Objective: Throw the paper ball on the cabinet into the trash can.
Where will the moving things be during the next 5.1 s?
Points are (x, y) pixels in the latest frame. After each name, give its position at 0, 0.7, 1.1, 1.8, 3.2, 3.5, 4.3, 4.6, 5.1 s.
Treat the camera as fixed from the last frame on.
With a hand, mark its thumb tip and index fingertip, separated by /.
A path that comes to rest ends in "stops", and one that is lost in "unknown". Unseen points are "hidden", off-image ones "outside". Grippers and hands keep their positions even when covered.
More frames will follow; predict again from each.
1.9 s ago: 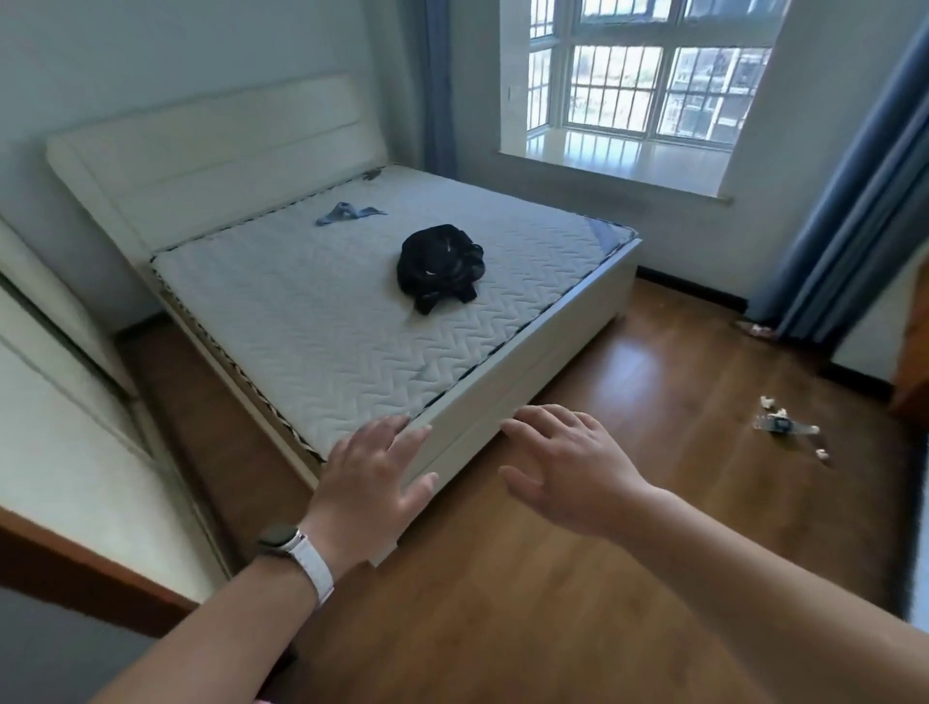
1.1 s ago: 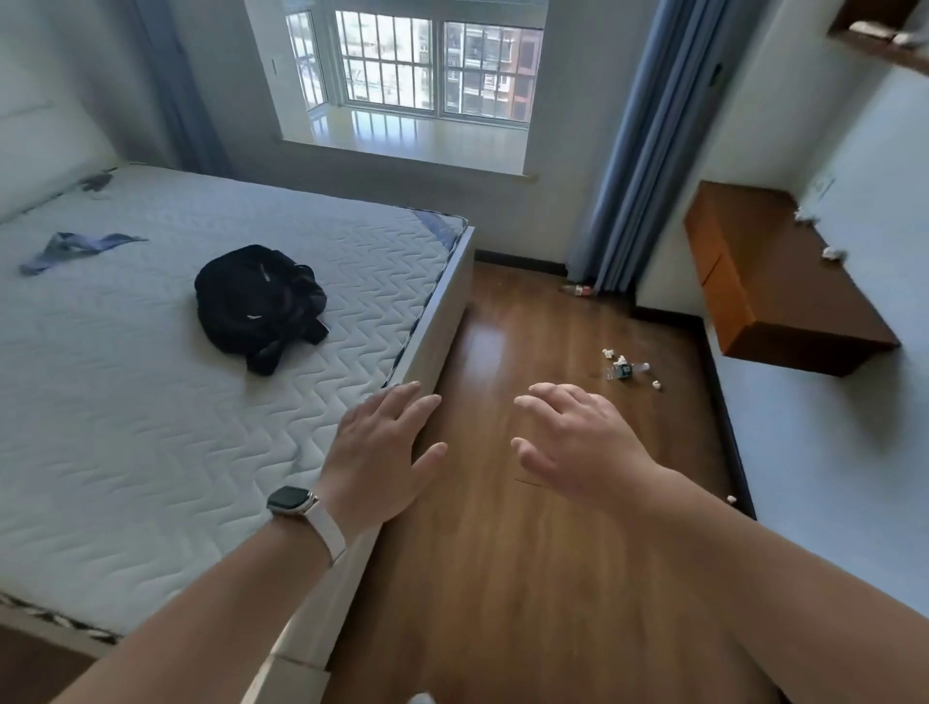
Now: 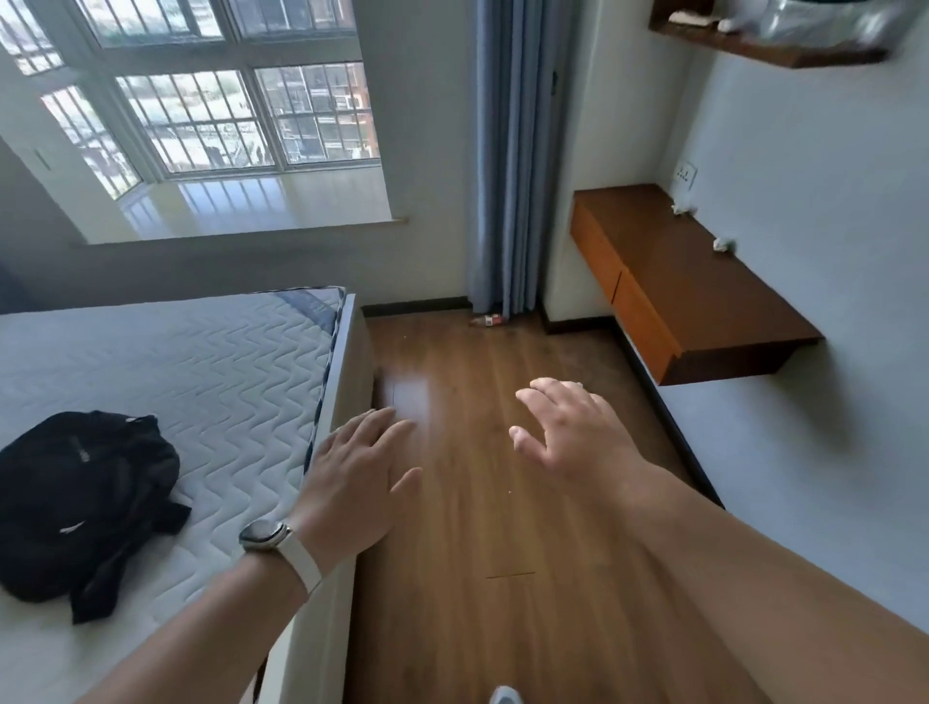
crumpled white paper ball: (721, 245) (721, 245) (721, 245) (721, 245) (721, 245) (721, 245) (721, 245) (717, 246) (706, 256)
left hand: (418, 470)/(410, 421) (494, 347)/(495, 326) (474, 278)/(479, 259) (547, 220)/(551, 213) (633, 164)/(643, 161) (631, 180)/(641, 180) (674, 198)/(680, 193) (679, 206)/(685, 203) (677, 209)/(678, 211)
right hand: (515, 429)/(525, 396) (565, 341)/(576, 331) (540, 265)/(552, 259) (600, 228)/(613, 225) (655, 164)/(671, 166) (653, 183)/(671, 188) (706, 223)/(724, 222) (706, 236)/(723, 232) (701, 243)/(712, 241)

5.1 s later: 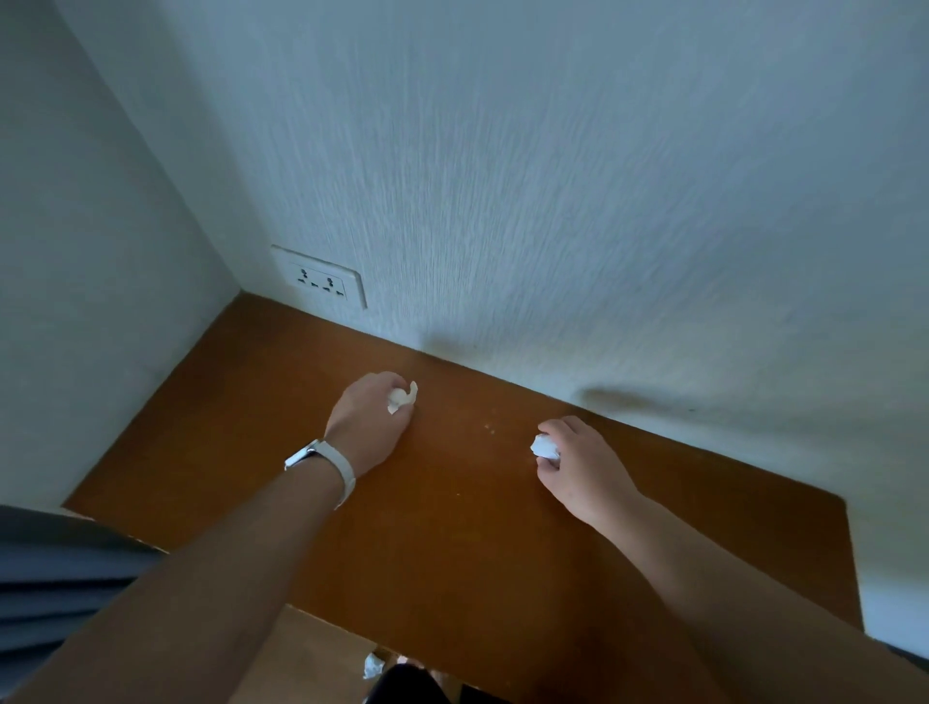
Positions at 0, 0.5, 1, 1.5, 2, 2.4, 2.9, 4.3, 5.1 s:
crumpled white paper ball with a curled tip: (401, 398) (395, 441) (471, 562) outside outside hidden hidden hidden hidden
crumpled white paper ball: (546, 449) (555, 475) (675, 658) outside outside hidden hidden hidden hidden
left hand: (409, 397)/(406, 387) (405, 452)/(400, 423) (481, 601)/(488, 549) outside outside unknown
right hand: (543, 455)/(541, 424) (547, 491)/(548, 457) (657, 703)/(664, 636) outside unknown

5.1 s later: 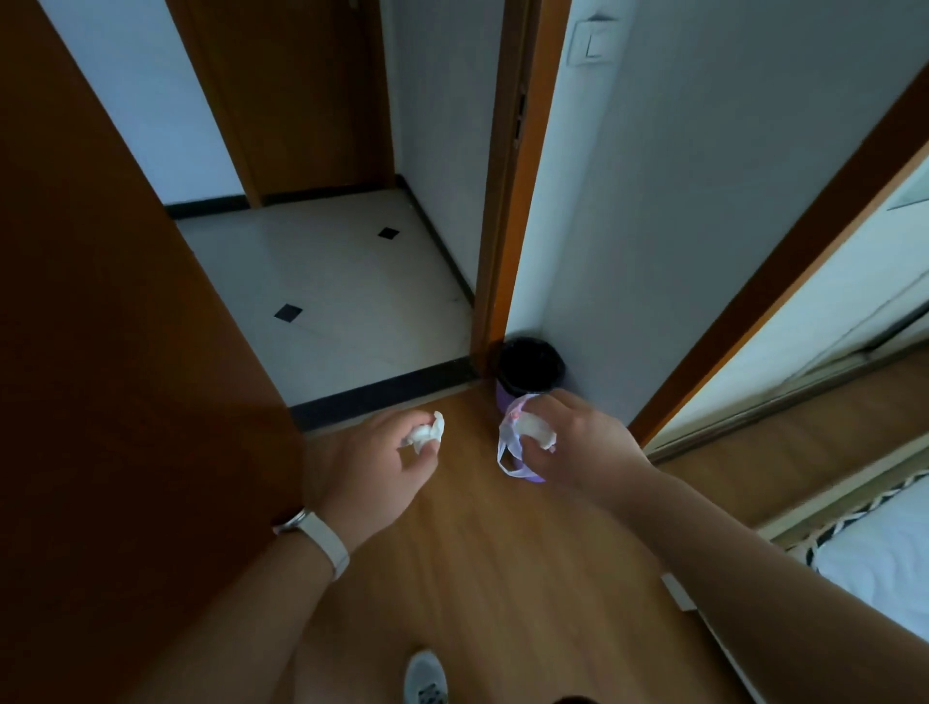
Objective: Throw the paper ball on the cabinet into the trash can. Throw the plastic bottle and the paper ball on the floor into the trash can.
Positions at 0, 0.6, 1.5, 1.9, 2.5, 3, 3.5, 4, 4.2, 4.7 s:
crumpled white paper ball with a curled tip: (427, 433) (428, 277) (553, 159) (549, 179) (536, 257) (522, 330) (533, 330) (533, 330) (533, 330) hidden
crumpled white paper ball: (536, 428) (510, 311) (592, 219) (579, 218) (553, 275) (532, 347) (536, 335) (536, 335) (536, 335) hidden
left hand: (436, 447)/(434, 424) (433, 329)/(434, 316) (535, 222)/(535, 224) (536, 238)/(541, 234) (523, 299)/(528, 295) (511, 357)/(515, 354) (509, 355)/(512, 352) (524, 305)/(531, 305) (537, 277)/(545, 277) (570, 235)/(584, 238)
right hand: (522, 437)/(519, 411) (507, 333)/(505, 325) (581, 250)/(584, 244) (571, 255)/(577, 255) (547, 307)/(552, 309) (528, 368)/(533, 368) (532, 365)/(538, 368) (557, 315)/(569, 317) (564, 293)/(577, 298) (590, 251)/(614, 256)

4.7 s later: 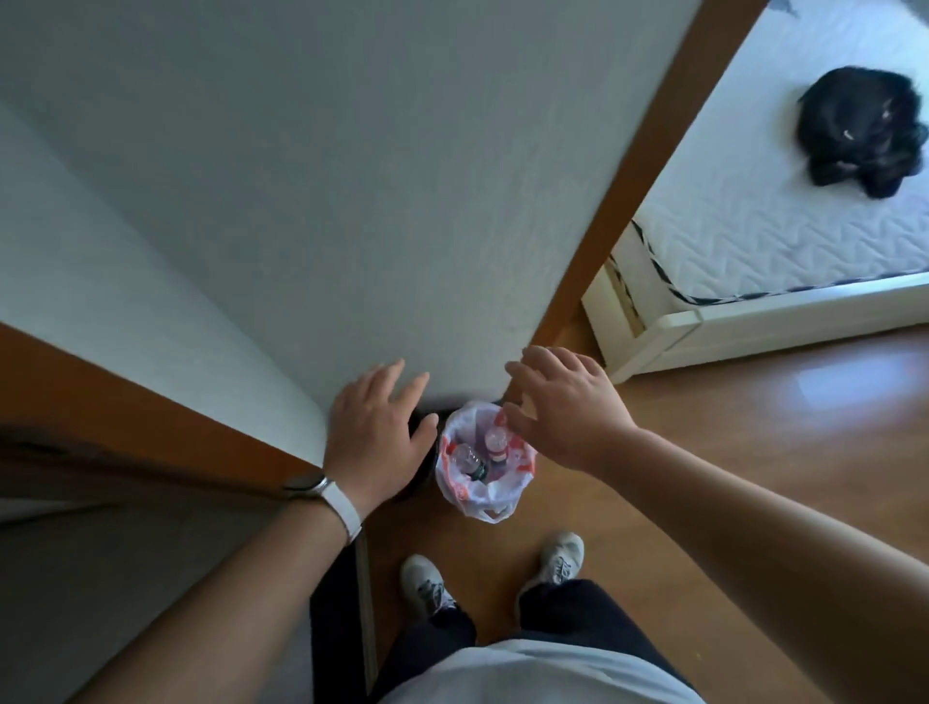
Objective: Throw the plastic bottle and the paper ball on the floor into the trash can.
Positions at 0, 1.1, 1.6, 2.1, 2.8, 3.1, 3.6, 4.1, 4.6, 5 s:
left hand: (428, 415)/(415, 381) outside outside outside outside outside outside outside outside outside
right hand: (504, 405)/(508, 363) outside outside outside outside outside outside outside outside outside

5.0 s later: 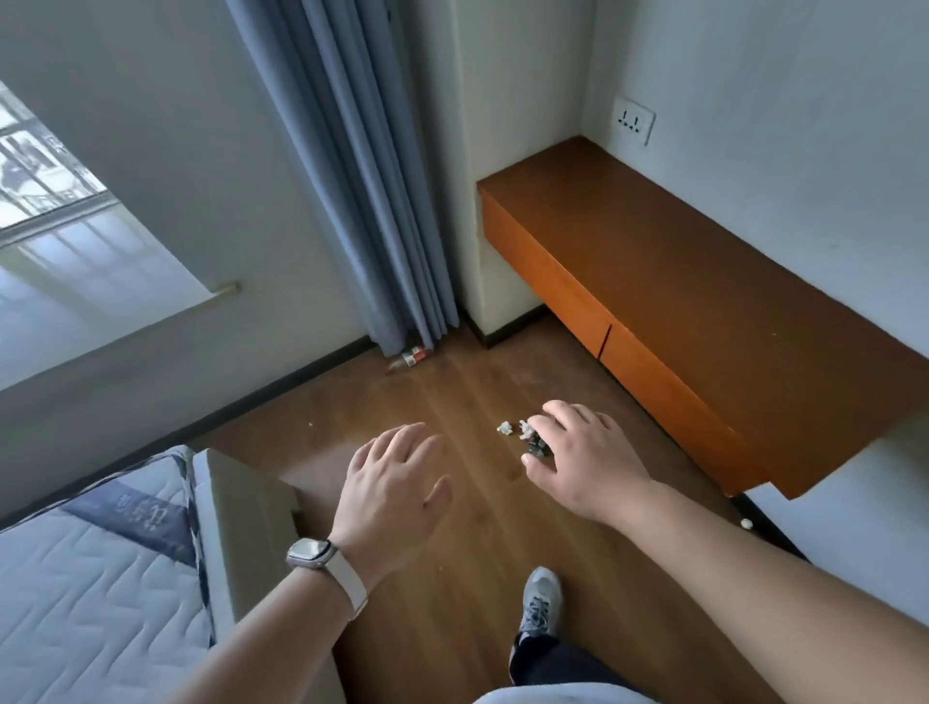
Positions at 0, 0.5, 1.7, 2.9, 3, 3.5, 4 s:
small clear plastic bottle with green label: (536, 444) (536, 444) (536, 444) (543, 435) (542, 434) (546, 392) (552, 339)
small crumpled white paper ball: (505, 428) (505, 428) (505, 428) (513, 430) (512, 429) (509, 380) (500, 310)
left hand: (444, 482)/(437, 447) (438, 379)/(441, 349) (500, 410)/(506, 398) (504, 430)/(507, 431) (503, 429)/(507, 430) (499, 379)/(500, 383) (486, 310)/(489, 313)
right hand: (528, 453)/(533, 421) (517, 365)/(527, 349) (519, 423)/(530, 419) (529, 446)/(544, 445) (528, 446)/(544, 445) (527, 409)/(551, 401) (522, 365)/(559, 354)

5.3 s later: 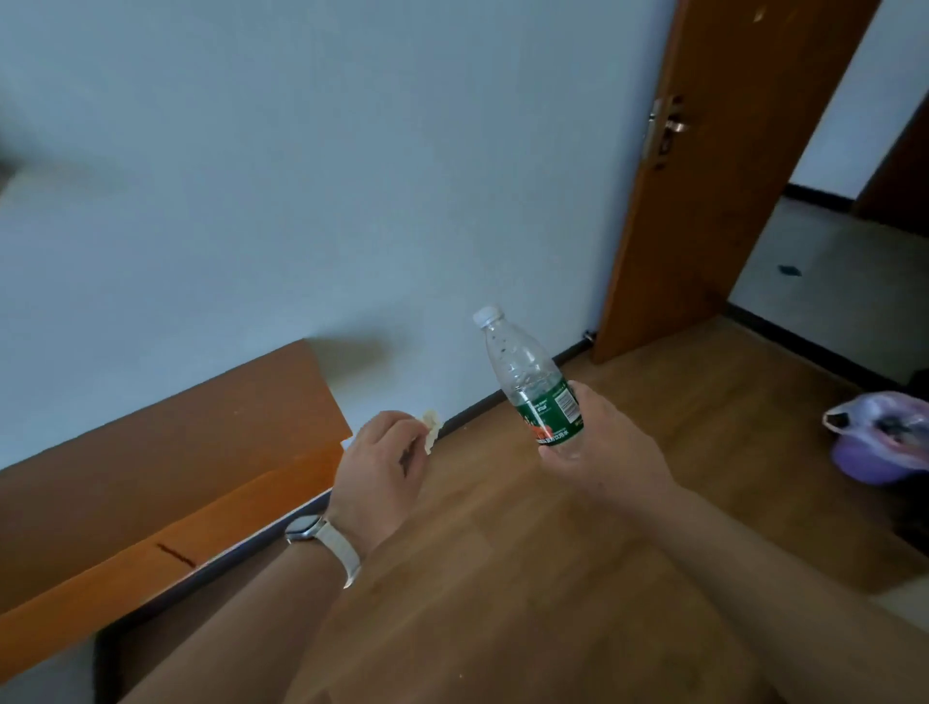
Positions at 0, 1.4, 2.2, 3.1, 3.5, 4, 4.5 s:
small clear plastic bottle with green label: (534, 386) (844, 253) outside outside outside outside outside
small crumpled white paper ball: (431, 431) (725, 248) (864, 188) (882, 148) outside outside outside
left hand: (419, 447)/(424, 438) (710, 255)/(715, 254) (849, 193)/(854, 191) (869, 154)/(873, 153) outside outside outside
right hand: (539, 450)/(556, 393) (810, 294)/(859, 275) outside (921, 179)/outside outside outside outside

